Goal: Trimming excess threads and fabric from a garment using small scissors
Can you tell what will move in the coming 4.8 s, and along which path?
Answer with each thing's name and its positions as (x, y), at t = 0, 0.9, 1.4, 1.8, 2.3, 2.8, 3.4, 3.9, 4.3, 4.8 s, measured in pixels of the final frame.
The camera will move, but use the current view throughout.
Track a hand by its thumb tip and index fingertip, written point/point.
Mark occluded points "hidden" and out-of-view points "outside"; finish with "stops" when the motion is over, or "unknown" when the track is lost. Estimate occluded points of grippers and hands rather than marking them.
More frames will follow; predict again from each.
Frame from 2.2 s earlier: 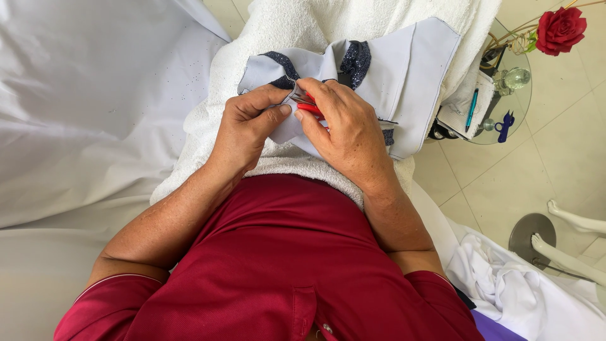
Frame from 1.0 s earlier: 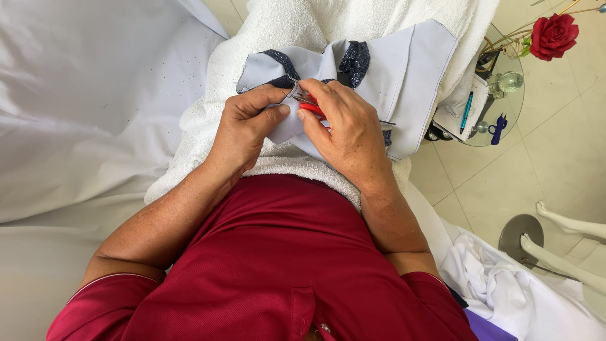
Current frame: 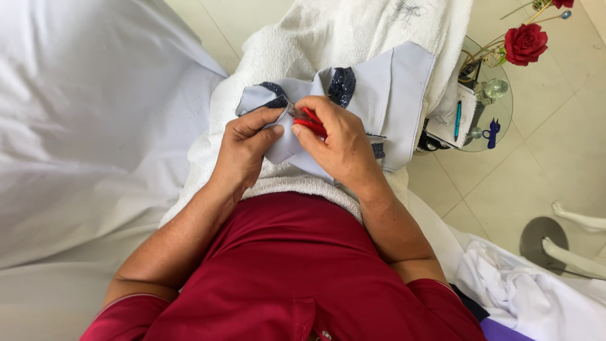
small red thread scissors: (309, 122) (312, 116) (313, 117) (312, 117) (310, 119) (308, 105) (294, 119) stops
left hand: (282, 127)/(287, 112) (285, 123)/(289, 107) (285, 122)/(289, 107) (286, 123)/(291, 109) (280, 125)/(284, 111) (275, 122)/(274, 108) (273, 120)/(272, 100) (272, 122)/(272, 103) (272, 121)/(273, 104) (273, 123)/(275, 108)
right hand: (295, 126)/(295, 105) (301, 119)/(302, 100) (303, 121)/(304, 102) (302, 122)/(301, 95) (297, 131)/(297, 101) (302, 111)/(295, 82) (282, 121)/(280, 96) stops

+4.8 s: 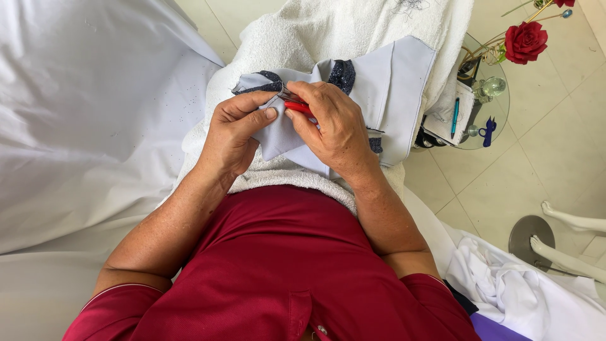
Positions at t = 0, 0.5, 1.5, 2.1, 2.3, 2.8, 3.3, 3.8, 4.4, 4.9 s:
small red thread scissors: (298, 105) (310, 99) (315, 120) (325, 89) (328, 82) (334, 62) (277, 117) stops
light gray garment with sparkly navy trim: (352, 96) (351, 95) (349, 97) (351, 120) (352, 125) (319, 113) (335, 104) stops
left hand: (277, 110)/(280, 95) (278, 110)/(281, 95) (280, 103)/(283, 89) (267, 110)/(264, 92) (263, 114)/(260, 98) (255, 113)/(248, 105) (261, 111)/(260, 103) (264, 115)/(263, 107) stops
right hand: (289, 106)/(286, 86) (302, 99)/(298, 78) (299, 111)/(298, 121) (428, 13)/(436, 26) (448, 7)/(454, 12) (319, 75)/(314, 52) (266, 118)/(262, 88) (267, 120)/(261, 98) stops

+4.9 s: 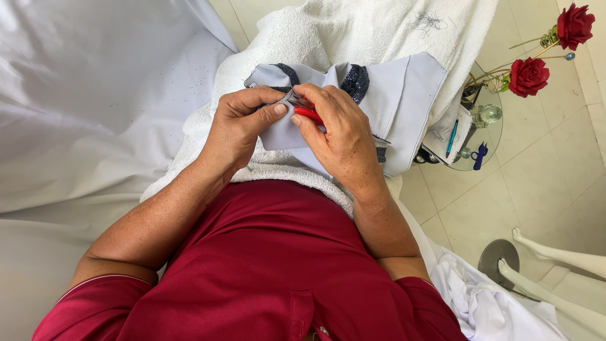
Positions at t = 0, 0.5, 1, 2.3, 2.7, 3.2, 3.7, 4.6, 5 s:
small red thread scissors: (307, 111) (307, 112) (310, 113) (310, 111) (308, 111) (316, 112) (330, 110) (302, 115) (299, 115)
left hand: (287, 105)/(289, 99) (287, 105)/(289, 98) (288, 108)/(290, 101) (286, 111)/(288, 104) (287, 112)/(288, 105) (290, 112)/(292, 108) (284, 111)/(286, 107) (286, 109)/(281, 116) (286, 110)/(282, 118)
right hand: (294, 112)/(293, 87) (293, 112)/(293, 88) (293, 114)/(294, 87) (298, 110)/(296, 86) (297, 110)/(294, 87) (299, 110)/(296, 81) (306, 115)/(310, 79) (295, 113)/(288, 90) (294, 114)/(287, 92)

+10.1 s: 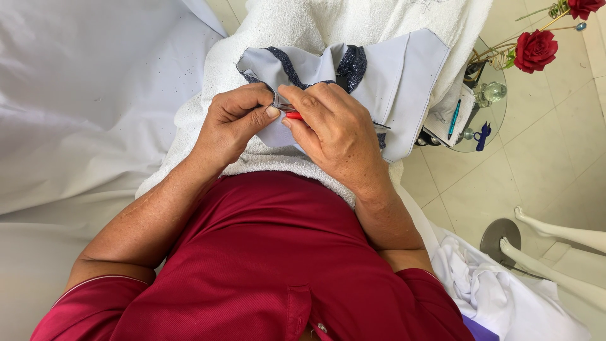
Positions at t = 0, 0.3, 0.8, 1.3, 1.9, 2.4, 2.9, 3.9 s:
small red thread scissors: (293, 114) (293, 113) (290, 114) (319, 130) (316, 123) (315, 126) (313, 127) hidden
light gray garment with sparkly navy trim: (362, 91) (362, 91) (360, 93) (359, 92) (359, 91) (357, 89) (358, 90) (346, 108)
left hand: (277, 104)/(276, 117) (276, 105)/(275, 116) (278, 108)/(278, 119) (281, 104)/(283, 111) (287, 104)/(298, 98) (291, 102)/(300, 102) (291, 103)/(301, 102) (262, 99)/(264, 104)
right hand: (287, 110)/(279, 89) (287, 110)/(278, 88) (286, 113)/(278, 86) (297, 109)/(295, 109) (302, 94)/(296, 93) (298, 96)/(294, 94) (293, 98)/(294, 90) outside/(466, 24)

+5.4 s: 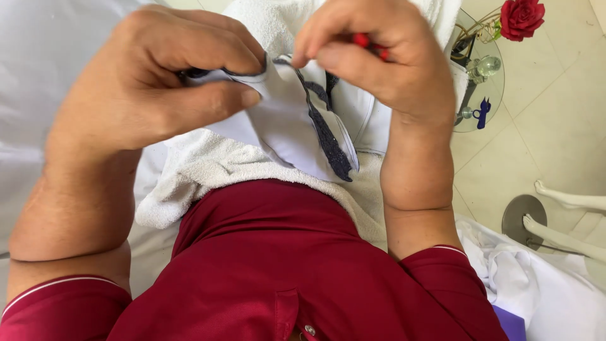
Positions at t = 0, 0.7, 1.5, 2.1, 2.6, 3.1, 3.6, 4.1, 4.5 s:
small red thread scissors: (367, 44) (288, 94) (411, 48) (323, 95) (261, 115) (257, 120) (260, 118) stops
light gray garment with sparkly navy trim: (308, 109) (331, 126) (313, 109) (310, 111) (308, 99) (319, 97) stops
left hand: (262, 98)/(254, 94) (294, 188)/(296, 194) (240, 92)/(236, 95) (239, 113)/(237, 106) (241, 119)/(238, 110) (241, 116)/(241, 110) (243, 114)/(245, 108) stops
right hand: (312, 54)/(311, 60) (274, 98)/(260, 97) (379, 47)/(372, 36) (306, 98)/(304, 73) (249, 123)/(238, 98) (249, 126)/(241, 99) (251, 126)/(245, 101) stops

